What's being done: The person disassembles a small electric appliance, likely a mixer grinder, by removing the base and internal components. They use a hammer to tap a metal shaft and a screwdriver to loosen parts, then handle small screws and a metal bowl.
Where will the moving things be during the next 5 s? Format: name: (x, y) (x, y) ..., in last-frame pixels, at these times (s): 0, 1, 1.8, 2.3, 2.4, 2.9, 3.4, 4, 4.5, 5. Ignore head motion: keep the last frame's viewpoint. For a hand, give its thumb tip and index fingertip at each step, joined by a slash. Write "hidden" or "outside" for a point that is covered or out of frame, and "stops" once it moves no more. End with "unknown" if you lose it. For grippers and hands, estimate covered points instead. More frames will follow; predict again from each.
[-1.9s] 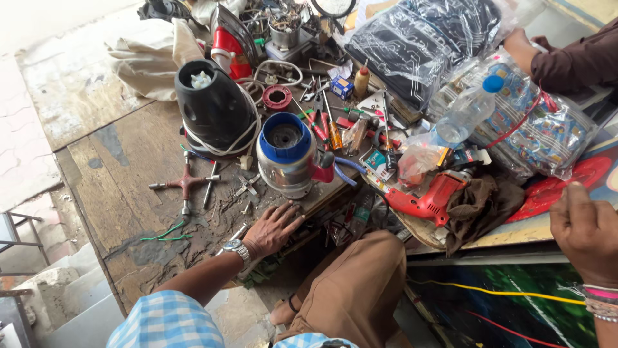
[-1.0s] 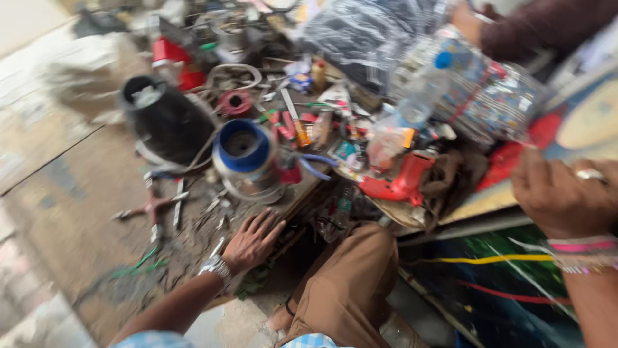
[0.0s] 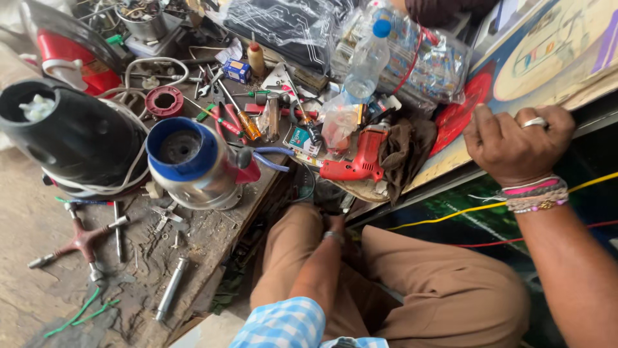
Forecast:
small clear plastic parts bag: hidden (316, 233) (309, 234) (286, 207) (285, 212) (283, 238) (282, 241) (284, 253) (288, 257) (293, 261)
left hand: (336, 210)/(331, 212) (303, 236)/(312, 228) (310, 241)/(311, 229) (282, 220)/(283, 208) (281, 221)/(279, 206) (274, 233)/(268, 223) (282, 243)/(267, 214) (282, 242)/(277, 237) (289, 251)/(275, 226) (295, 247)/(292, 248)
right hand: (481, 113)/(484, 116) (478, 129)/(484, 133) (329, 242)/(322, 210) (300, 187)/(292, 181) (295, 199)/(287, 191) (294, 249)/(289, 240) (286, 232)/(275, 215) (289, 237)/(275, 227) (297, 245)/(284, 238) (308, 242)/(299, 235)

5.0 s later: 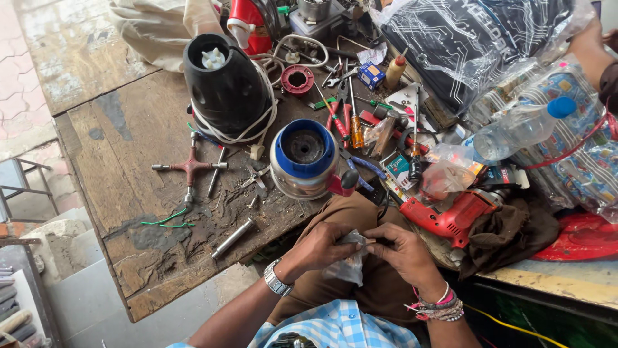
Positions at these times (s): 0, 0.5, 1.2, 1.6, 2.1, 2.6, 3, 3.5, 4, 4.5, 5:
cylindrical steel punch: (233, 239) (233, 239) (233, 239) (233, 239) (233, 239) (233, 239) (233, 239) (245, 220) (243, 92) (304, 95) (305, 104)
small clear plastic parts bag: (349, 258) (377, 252) (413, 133) hidden hidden hidden hidden (408, 142) stops
left hand: (359, 248)/(355, 247) (369, 252)/(379, 239) (296, 218)/(296, 207) (308, 229)/(310, 218) (301, 231)/(304, 218) (290, 225)/(292, 212) (262, 231)/(259, 214) (245, 225)/(238, 221) (255, 98)/(252, 68) (322, 93)/(318, 61) (322, 103)/(320, 70)
right hand: (370, 249)/(365, 237) (388, 270)/(374, 253) (419, 149)/(423, 140) (321, 145)/(317, 137) (321, 146)/(317, 145) (324, 148)/(318, 148) (320, 144)/(310, 144) (380, 151)/(383, 144) (330, 202)/(332, 191) stops

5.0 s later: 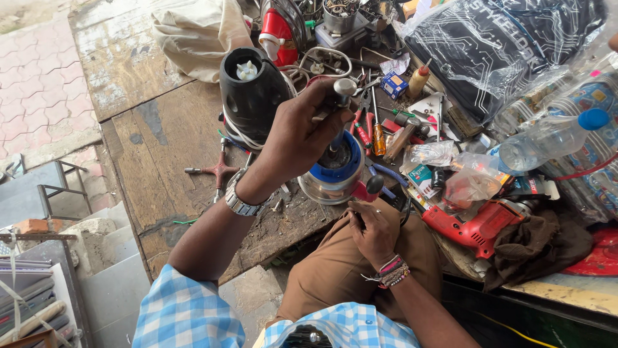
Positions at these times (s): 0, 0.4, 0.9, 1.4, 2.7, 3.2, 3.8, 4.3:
cylindrical steel punch: (340, 114) (330, 125) (349, 120) (327, 125) (330, 146) (323, 149) (326, 148) (327, 157)
ball-peen hammer with wooden handle: (401, 140) (401, 140) (401, 140) (402, 138) (451, 61) (425, 56) (392, 49) (393, 104)
left hand: (349, 114)/(348, 84) (342, 135)/(343, 117) (353, 136)/(352, 117) (349, 137)/(346, 119) (349, 140)/(344, 116) (344, 138)/(339, 115) (343, 140)/(343, 114) (344, 146)/(341, 122)
right hand: (351, 213)/(351, 203) (352, 213)/(352, 203) (368, 200)/(371, 192) (388, 142)/(398, 138) (498, 121)/(514, 66) (487, 118)/(490, 82) (455, 139)/(442, 95) (450, 137)/(441, 91)

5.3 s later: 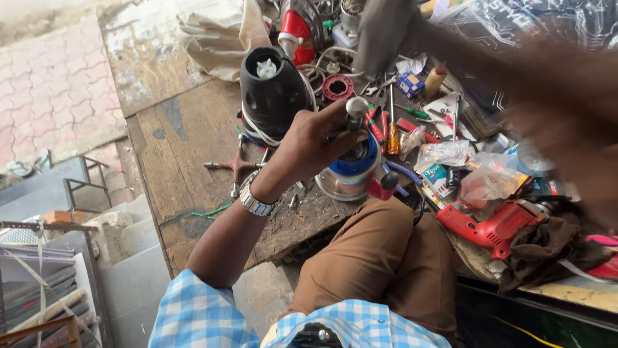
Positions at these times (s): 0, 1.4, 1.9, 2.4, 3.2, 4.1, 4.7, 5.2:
steel mixer jar with blue base and red handle: (349, 167) (349, 167) (324, 108) (312, 90) (345, 113) (347, 171) stops
cylindrical steel punch: (354, 120) (332, 171) (256, 120) (264, 110) (278, 93) (346, 113) (355, 128) (353, 132)
ball-peen hammer with wooden handle: (435, 48) (417, 174) (395, 180) (396, 181) (396, 183) (394, 182) (486, 98) (419, 111)
small brass bushing: hidden (347, 151) (322, 113) (303, 84) hidden hidden hidden hidden
left hand: (361, 136)/(361, 112) (351, 170)/(328, 118) (270, 101)/(263, 85) (275, 79)/(298, 69) (307, 88)/(304, 68) (359, 128)/(366, 100) (365, 141)/(373, 120) (362, 140)/(369, 123)
right hand: (459, 143)/(448, 97) (418, 187)/(416, 180) (392, 198)/(394, 186) (393, 196)/(395, 183) (393, 197)/(394, 186) (392, 197)/(394, 186) (515, 163)/(539, 132) (482, 162)/(470, 124)

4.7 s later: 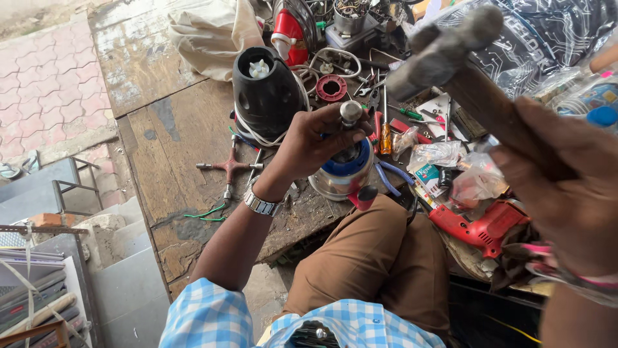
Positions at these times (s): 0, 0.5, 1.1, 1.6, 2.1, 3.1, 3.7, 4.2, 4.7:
steel mixer jar with blue base and red handle: (343, 168) (343, 168) (343, 168) (340, 160) (341, 163) (315, 110) (331, 121) (324, 118) (321, 118)
cylindrical steel punch: (349, 124) (346, 128) (338, 107) (323, 178) (328, 176) hidden hidden hidden hidden
ball-peen hammer with wooden handle: (478, 92) (411, 112) (458, 77) (404, 161) (392, 164) (384, 159) stops
small brass bushing: hidden hidden hidden (339, 149) (338, 152) (297, 105) (305, 108) (311, 110) (310, 112)
left hand: (359, 137)/(367, 116) (356, 136)/(362, 119) (350, 123)/(355, 105) (338, 184)/(331, 144) (332, 182)/(333, 159) (265, 100)/(287, 95) (285, 99)/(302, 107) (281, 100)/(300, 96) (281, 102)/(302, 101)
right hand: (507, 156)/(530, 125) (474, 155)/(462, 117) (475, 120)/(493, 82) (404, 170)/(406, 168) (378, 184)/(390, 170) (383, 170)/(389, 158) (339, 127)/(339, 129) (387, 196)/(383, 187) (385, 170)/(385, 156)

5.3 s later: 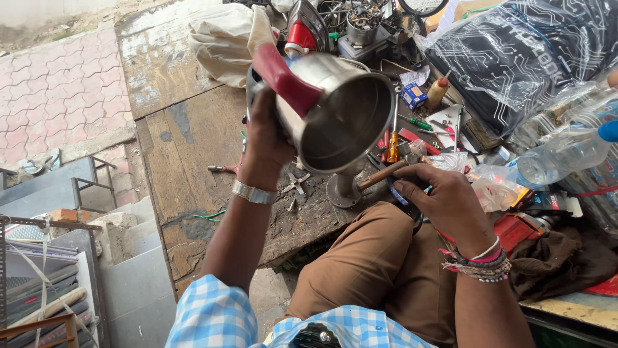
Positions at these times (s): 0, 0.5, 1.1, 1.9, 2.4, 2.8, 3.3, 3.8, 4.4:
steel mixer jar with blue base and red handle: (326, 108) (349, 164) stops
cylindrical steel punch: hidden (334, 199) (332, 180) (340, 186) (289, 167) (265, 208) (286, 207) stops
small brass bushing: (338, 141) (353, 166) (352, 159) (349, 161) (350, 156) stops
left hand: (270, 81)/(293, 78) (363, 196)/(345, 147) (358, 182)/(326, 123) (344, 197)/(346, 168) (294, 183)/(295, 159) (275, 228)/(292, 231) (295, 241)/(287, 211) (296, 253)/(293, 219) (299, 252)/(288, 215)
right hand: (398, 185)/(399, 172) (391, 205)/(390, 197) (387, 217)/(386, 205) (381, 226)/(381, 214) (378, 237)/(380, 226) (342, 280)/(342, 271) (343, 299)/(343, 289) (347, 318)/(344, 309) (393, 200)/(396, 188)

